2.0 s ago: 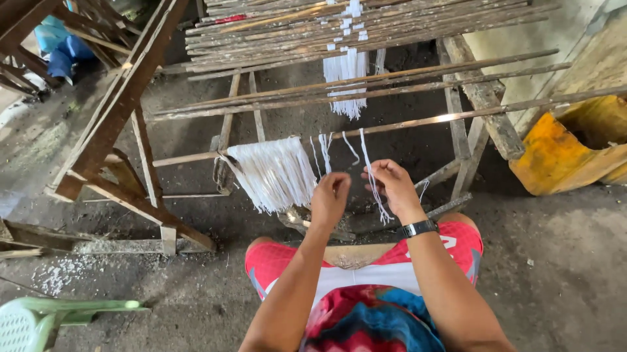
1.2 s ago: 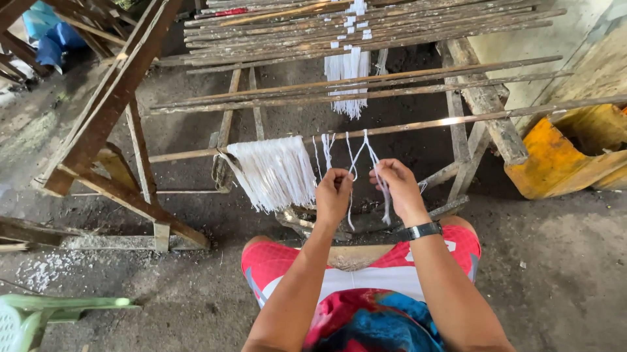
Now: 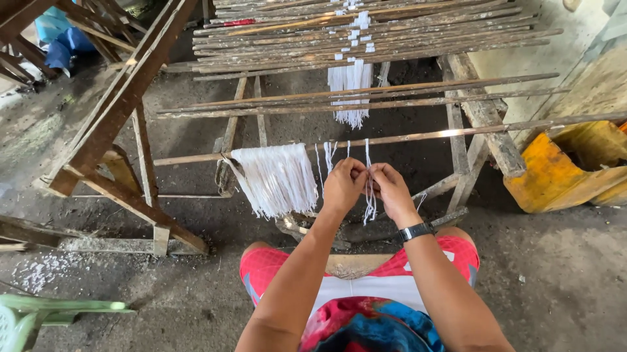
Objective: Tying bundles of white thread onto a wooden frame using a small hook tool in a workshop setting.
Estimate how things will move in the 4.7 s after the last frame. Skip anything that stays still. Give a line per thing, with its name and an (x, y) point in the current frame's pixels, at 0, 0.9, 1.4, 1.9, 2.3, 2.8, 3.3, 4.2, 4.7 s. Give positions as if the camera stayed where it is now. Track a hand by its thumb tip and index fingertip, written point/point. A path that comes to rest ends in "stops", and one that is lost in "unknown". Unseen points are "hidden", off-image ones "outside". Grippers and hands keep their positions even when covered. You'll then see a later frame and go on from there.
small bunch of white threads: (369, 181) (368, 184) (366, 177) (369, 171) (366, 173) (375, 165) (386, 172) (379, 168) (398, 161)
left hand: (364, 176)/(364, 172) (364, 172)/(362, 171) (346, 169)/(351, 166) (349, 166)/(358, 167) (363, 171)/(356, 165) (348, 166)/(354, 168) (358, 182)/(365, 189) (376, 163)/(374, 159) (355, 160)/(365, 162)
right hand: (373, 166)/(369, 171) (372, 170)/(367, 172) (366, 161)/(366, 167) (372, 169)/(372, 167) (377, 162)/(362, 170) (385, 157)/(379, 165) (390, 164)/(380, 167) (379, 170)/(376, 160) (396, 161)/(396, 150)

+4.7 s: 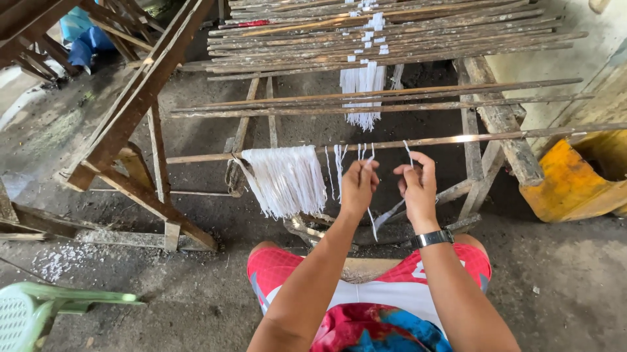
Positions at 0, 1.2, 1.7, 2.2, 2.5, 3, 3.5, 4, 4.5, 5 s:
small bunch of white threads: (410, 168) (398, 185) (383, 187) (381, 179) (385, 178) (386, 176) (363, 159) (363, 159) (377, 172) (389, 182)
small bunch of white threads: (340, 168) (340, 168) (340, 168) (340, 168) (340, 168) (340, 168) (340, 168) (340, 168) (340, 168) (334, 153)
left hand: (366, 166)/(377, 168) (374, 215)/(380, 216) (385, 227)/(384, 230) (369, 238)/(371, 235) (356, 239)/(359, 242) (319, 224)/(323, 226) (286, 184)/(286, 178) (353, 168)/(349, 154) (360, 176)/(365, 171) (351, 168)/(343, 156)
right hand: (409, 169)/(409, 157) (417, 193)/(415, 190) (382, 208)/(381, 202) (393, 199)/(395, 200) (413, 191)/(414, 189) (403, 222)/(403, 215) (360, 131)/(359, 125) (392, 148)/(392, 144) (372, 152)/(371, 151) (386, 164)/(387, 159)

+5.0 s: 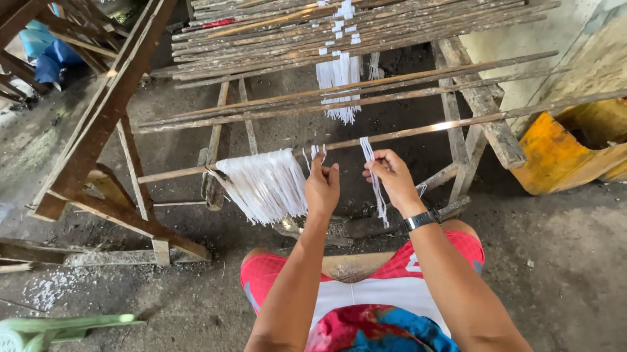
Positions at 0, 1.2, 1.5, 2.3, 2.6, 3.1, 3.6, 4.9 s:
small bunch of white threads: (375, 181) (373, 180) (373, 179) (369, 183) (367, 183) (377, 176) (421, 152) (421, 152)
small bunch of white threads: (316, 156) (318, 159) (318, 165) (318, 165) (318, 165) (318, 165) (318, 165) (328, 168)
left hand: (335, 171)/(325, 158) (339, 167)/(329, 157) (347, 162)/(353, 158) (357, 169)/(361, 170) (360, 171)/(362, 171) (369, 186)/(367, 185) (313, 171)/(309, 168) (322, 157)/(325, 158)
right hand: (371, 163)/(371, 157) (373, 165)/(371, 157) (373, 164)/(371, 157) (371, 167)/(371, 161) (370, 167)/(370, 163) (369, 149)/(366, 149) (342, 163)/(339, 154) (368, 147)/(370, 140)

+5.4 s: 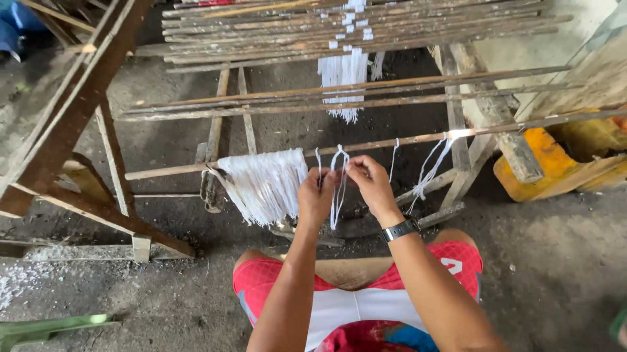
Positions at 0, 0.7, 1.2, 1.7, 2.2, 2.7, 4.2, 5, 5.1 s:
small bunch of white threads: (339, 184) (372, 179) (365, 169) (393, 177) (388, 175) (390, 183) (336, 194) (332, 207) (336, 197)
left hand: (331, 174)/(334, 176) (318, 199)/(310, 190) (368, 169)/(363, 169) (350, 171)/(354, 168) (390, 170)/(388, 171) (396, 173)/(398, 172) (331, 202)/(332, 202) (332, 203)/(332, 198) (327, 195)/(329, 195)
right hand: (346, 167)/(345, 165) (370, 169)/(371, 169) (366, 178)/(367, 172) (392, 165)/(398, 157) (389, 170)/(391, 168) (401, 189)/(399, 187) (335, 197)/(336, 193) (339, 206)/(336, 199) (344, 202)/(341, 194)

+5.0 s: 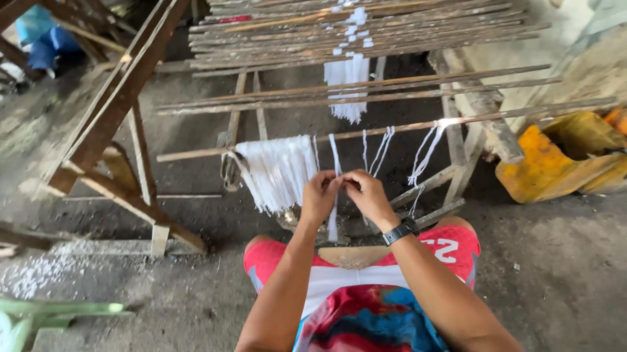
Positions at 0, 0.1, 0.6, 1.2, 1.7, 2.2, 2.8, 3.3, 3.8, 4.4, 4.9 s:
small bunch of white threads: (336, 184) (340, 174) (340, 182) (355, 181) (350, 182) (346, 174) (356, 168) (358, 169) (350, 170) (369, 165) (362, 162)
left hand: (336, 178)/(336, 175) (332, 172)/(334, 173) (330, 184)/(337, 186) (336, 173)/(339, 176) (346, 171)/(348, 173) (336, 167)/(339, 168) (337, 209)/(331, 212) (343, 207)/(333, 209) (347, 218)/(338, 219) (361, 150)/(359, 158) (358, 150)/(363, 148)
right hand: (342, 182)/(340, 177) (347, 179)/(344, 172) (341, 178)/(339, 175) (357, 174)/(359, 166) (348, 182)/(351, 180) (354, 157)/(352, 157) (356, 170)/(352, 169) (354, 169)/(349, 165) (339, 162)/(339, 160) (368, 156)/(362, 157) (388, 145)/(391, 139)

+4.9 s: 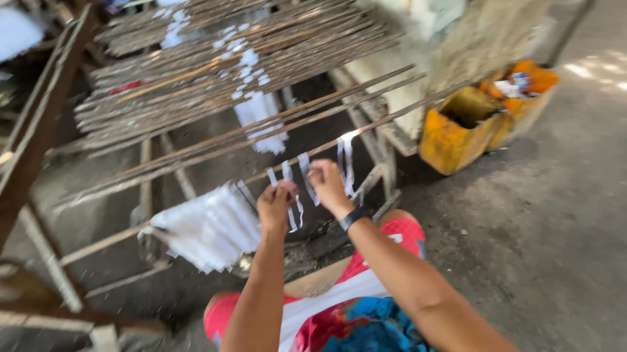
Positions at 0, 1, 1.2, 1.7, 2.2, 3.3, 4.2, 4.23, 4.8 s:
small bunch of white threads: (291, 196) (297, 193) (291, 189) (300, 191) (304, 195) (309, 197) (305, 193) (305, 194) (301, 199)
left hand: (283, 186)/(288, 182) (287, 187)/(289, 184) (280, 177)/(282, 173) (284, 178)/(288, 177) (293, 177)/(296, 181) (300, 182)/(303, 184) (293, 177)/(298, 183) (294, 177)/(297, 182) (294, 182)/(298, 183)
right hand: (309, 173)/(310, 166) (300, 187)/(296, 186) (294, 178)/(291, 175) (300, 168)/(298, 168) (302, 173)/(301, 169) (313, 183)/(311, 176) (302, 167)/(304, 172) stops

